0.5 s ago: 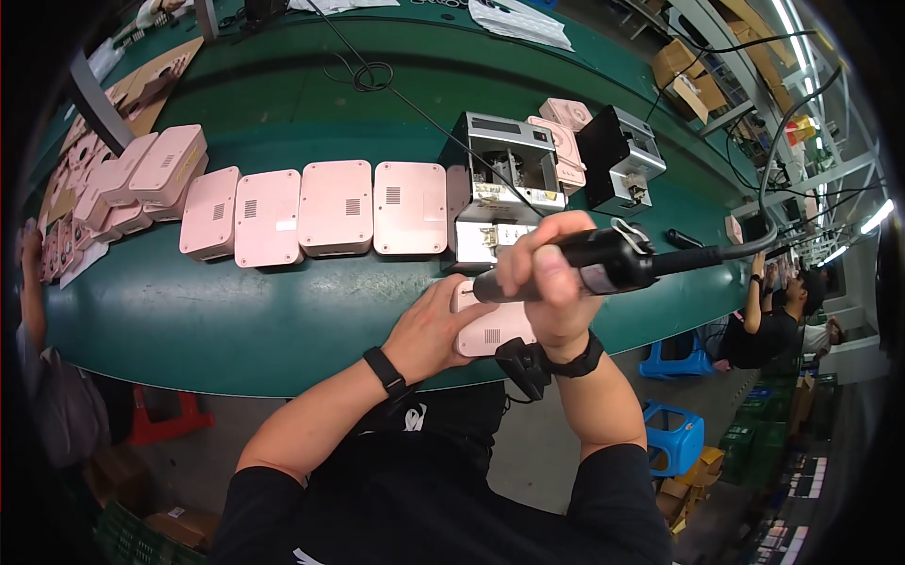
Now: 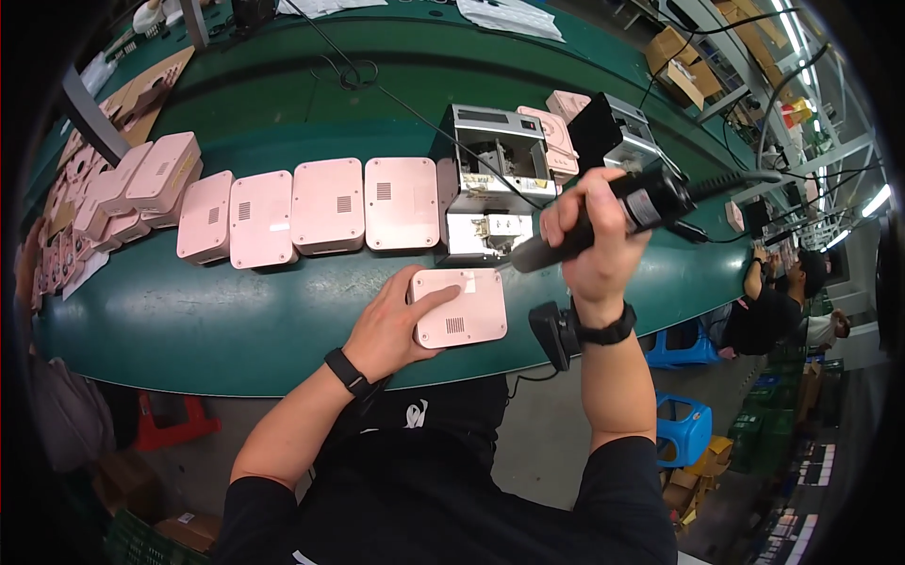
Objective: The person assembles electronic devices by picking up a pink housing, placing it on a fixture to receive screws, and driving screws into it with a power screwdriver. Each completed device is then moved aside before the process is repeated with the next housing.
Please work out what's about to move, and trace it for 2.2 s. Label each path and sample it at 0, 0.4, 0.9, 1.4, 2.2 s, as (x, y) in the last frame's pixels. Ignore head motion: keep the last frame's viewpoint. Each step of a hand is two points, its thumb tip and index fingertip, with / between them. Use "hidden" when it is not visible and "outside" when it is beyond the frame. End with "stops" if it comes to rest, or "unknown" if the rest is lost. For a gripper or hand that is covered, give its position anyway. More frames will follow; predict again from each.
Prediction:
black power screwdriver: (605, 218) (617, 308) (602, 299) (608, 228) (576, 330)
right hand: (603, 186)/(590, 181) (617, 294)/(602, 279) (597, 285)/(587, 272) (609, 197)/(593, 191) (555, 333)/(550, 302)

